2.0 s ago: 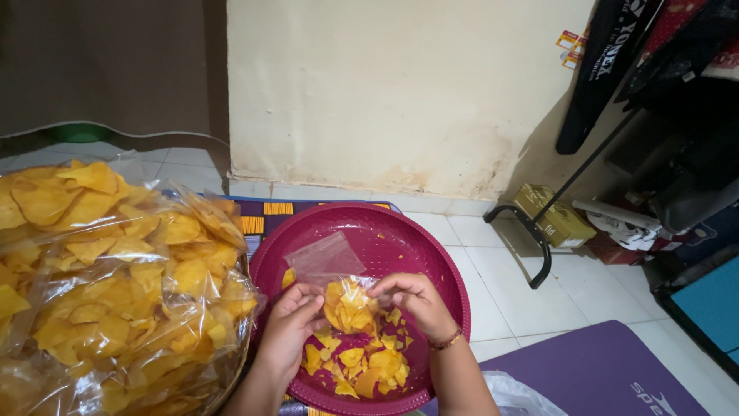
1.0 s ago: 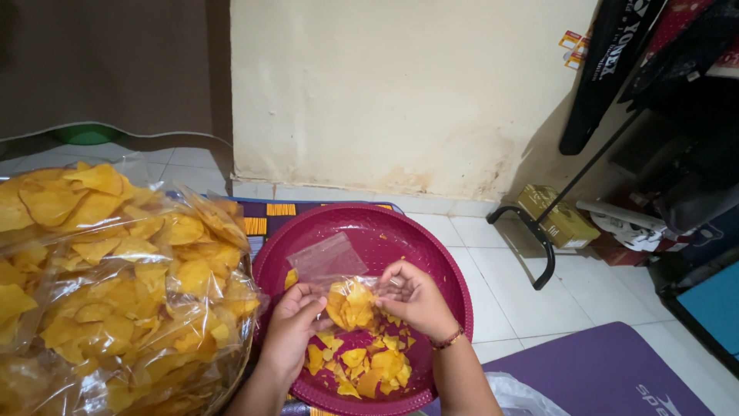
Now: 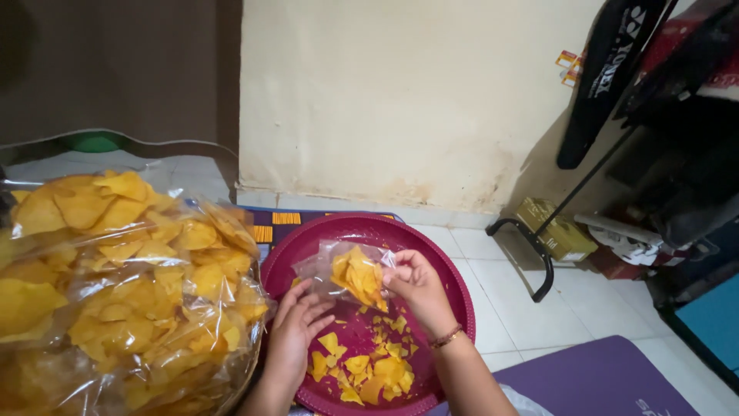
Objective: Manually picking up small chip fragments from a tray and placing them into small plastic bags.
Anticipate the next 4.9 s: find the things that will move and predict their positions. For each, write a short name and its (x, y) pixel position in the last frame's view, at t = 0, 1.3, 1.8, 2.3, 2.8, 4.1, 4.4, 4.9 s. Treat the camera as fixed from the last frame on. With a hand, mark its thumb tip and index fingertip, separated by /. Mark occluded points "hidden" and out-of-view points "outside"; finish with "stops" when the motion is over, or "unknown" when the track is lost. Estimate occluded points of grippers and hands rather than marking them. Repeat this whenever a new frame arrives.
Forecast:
small plastic bag filled with chips: (357, 275) (199, 218) stops
small clear plastic bag: (314, 270) (314, 270) (305, 276) (315, 278) (325, 281) (322, 292) (318, 295) (321, 315)
right hand: (386, 276)/(389, 262) (208, 251)/(223, 210) (307, 298)/(313, 276) (323, 287)/(330, 273) (334, 307)/(342, 250) (334, 278)/(328, 272) (334, 283)/(328, 283) (339, 316)/(333, 315)

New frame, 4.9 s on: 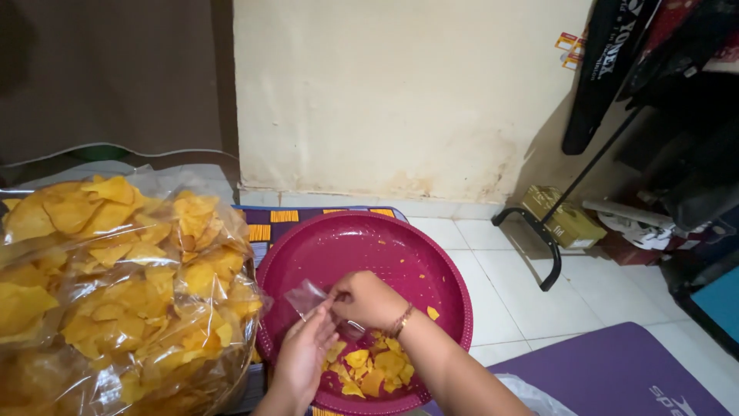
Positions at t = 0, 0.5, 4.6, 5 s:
small clear plastic bag: (318, 305) (335, 319) (430, 356) (407, 348)
left hand: (320, 311)/(333, 301) (335, 327)/(347, 315) (403, 353)/(408, 318) (386, 353)/(389, 315)
right hand: (336, 306)/(331, 306) (367, 316)/(361, 312) outside outside

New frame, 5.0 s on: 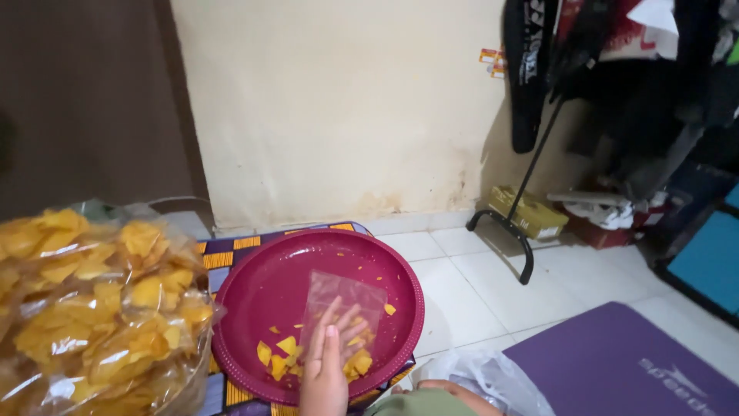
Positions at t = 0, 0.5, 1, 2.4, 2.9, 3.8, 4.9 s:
small clear plastic bag: (343, 315) (308, 296) (285, 295) (322, 298) (295, 316) (297, 324) (275, 301)
left hand: (334, 328)/(339, 300) (302, 309)/(314, 285) (280, 290)/(293, 275) (294, 324)/(291, 300) (286, 317)/(282, 297) (297, 320)/(289, 295) (272, 310)/(266, 294)
right hand: (418, 402)/(419, 411) (431, 377)/(436, 384) (294, 308)/(294, 284) (353, 272)/(350, 274) (312, 295)/(308, 293) (309, 286)/(306, 287) (337, 309)/(347, 305)

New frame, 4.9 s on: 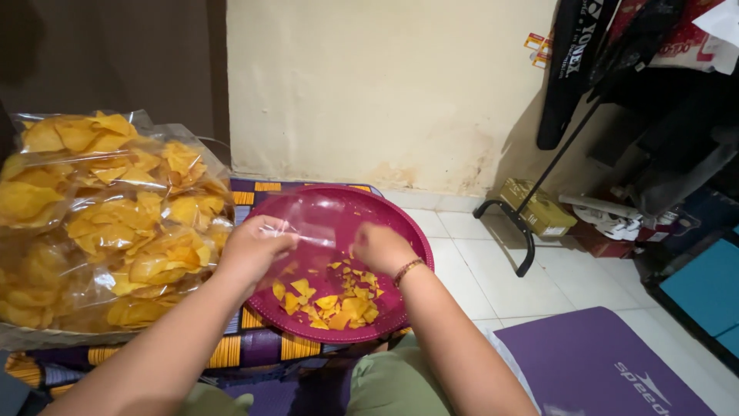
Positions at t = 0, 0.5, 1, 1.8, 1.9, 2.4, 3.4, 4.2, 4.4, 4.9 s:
small clear plastic bag: (298, 235) (294, 219) (284, 210) (289, 211) (287, 209) (290, 213) (306, 238) (306, 247) stops
yellow chip piece: hidden hidden hidden hidden hidden (367, 274) (330, 212) (321, 221) (311, 234) (307, 257)
left hand: (295, 241)/(289, 227) (274, 231)/(269, 212) (271, 231)/(261, 213) (272, 232)/(265, 211) (271, 230)/(263, 211) (275, 236)/(268, 215) (299, 255)/(295, 237) (298, 254)/(295, 235) (298, 255)/(300, 237) (294, 243)/(301, 226)
right hand: (352, 255)/(361, 254) (297, 300)/(294, 273) (353, 277)/(344, 279) (338, 310)/(338, 286) (346, 294)/(349, 277) (368, 284)/(376, 281) (343, 213)/(345, 200) (331, 219)/(334, 207) (320, 229)/(319, 218) (317, 260)/(311, 241)

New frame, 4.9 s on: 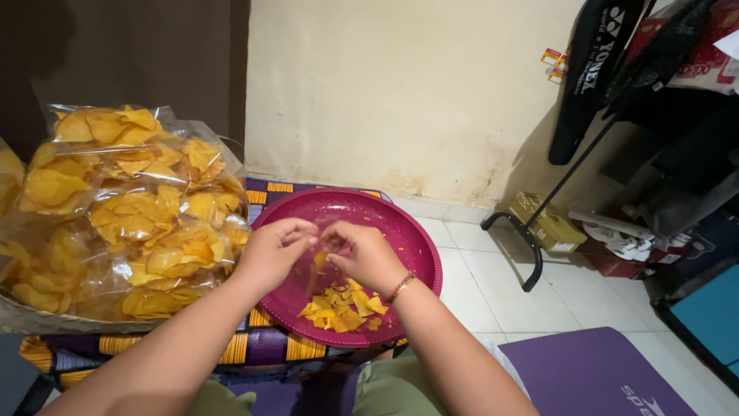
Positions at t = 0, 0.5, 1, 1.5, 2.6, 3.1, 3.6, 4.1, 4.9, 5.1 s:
small clear plastic bag: (318, 254) (316, 222) (324, 221) (308, 214) (308, 212) (310, 214) (312, 214) (313, 218) (319, 228) (306, 215)
yellow chip piece: (320, 259) (342, 233) (315, 246) (290, 229) (290, 230) (291, 232) (292, 233) (294, 233) (303, 248) (288, 234)
large yellow chip piece: hidden hidden hidden hidden hidden (347, 284) (352, 286) (368, 210) (294, 233) (272, 217)
left hand: (308, 244)/(315, 227) (320, 250)/(313, 224) (322, 257)/(321, 237) (300, 233)/(297, 219) (300, 237)/(295, 219) (300, 240)/(296, 220) (302, 242)/(298, 223) (303, 241)/(302, 223) (311, 250)/(307, 240) (291, 231)/(286, 221)
right hand: (330, 263)/(325, 243) (357, 222)/(365, 209) (341, 252)/(337, 215) (366, 258)/(365, 241) (347, 323)/(367, 303) (355, 296)/(346, 286) (362, 289)/(350, 284) (378, 216)/(380, 207) (349, 229)/(340, 219) (366, 243)/(355, 238)

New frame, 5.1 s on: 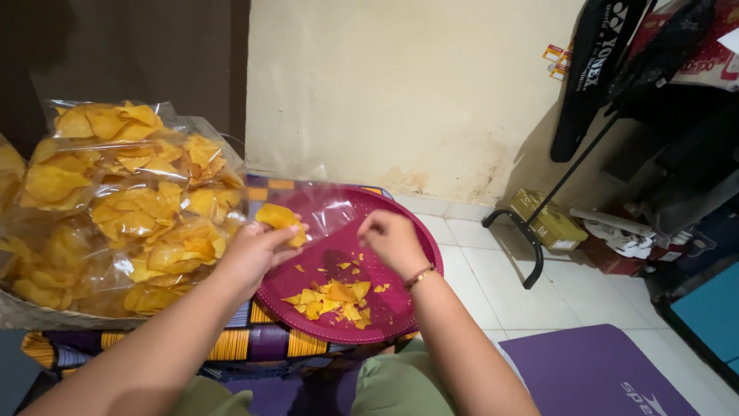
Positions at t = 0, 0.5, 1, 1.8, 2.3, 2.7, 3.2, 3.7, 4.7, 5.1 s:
small clear plastic bag: (309, 214) (310, 215) (311, 214) (315, 218) (315, 219) (321, 223) (324, 235) (320, 226) (317, 241) (320, 231)
large yellow chip piece: (276, 216) (272, 218) (274, 219) (279, 222) (278, 222) (293, 227) (305, 239) (291, 234) (302, 244) (290, 235)
orange chip piece: hidden hidden hidden (371, 288) (353, 273) (363, 211) (313, 270) (300, 262) (313, 272) (306, 254)
left hand: (295, 229)/(289, 220) (293, 231)/(286, 217) (295, 233)/(289, 218) (300, 237)/(293, 223) (299, 236)/(293, 223) (309, 243)/(304, 232) (325, 262)/(320, 249) (309, 251)/(308, 234) (316, 263)/(320, 243) (305, 252)/(303, 231)
right hand: (369, 241)/(358, 236) (342, 305)/(341, 300) (317, 315)/(312, 308) (384, 304)/(380, 292) (367, 273)/(370, 272) (370, 222)/(379, 223) (332, 262)/(339, 253) (354, 241)/(354, 231) (334, 256)/(335, 251) (363, 302)/(360, 286)

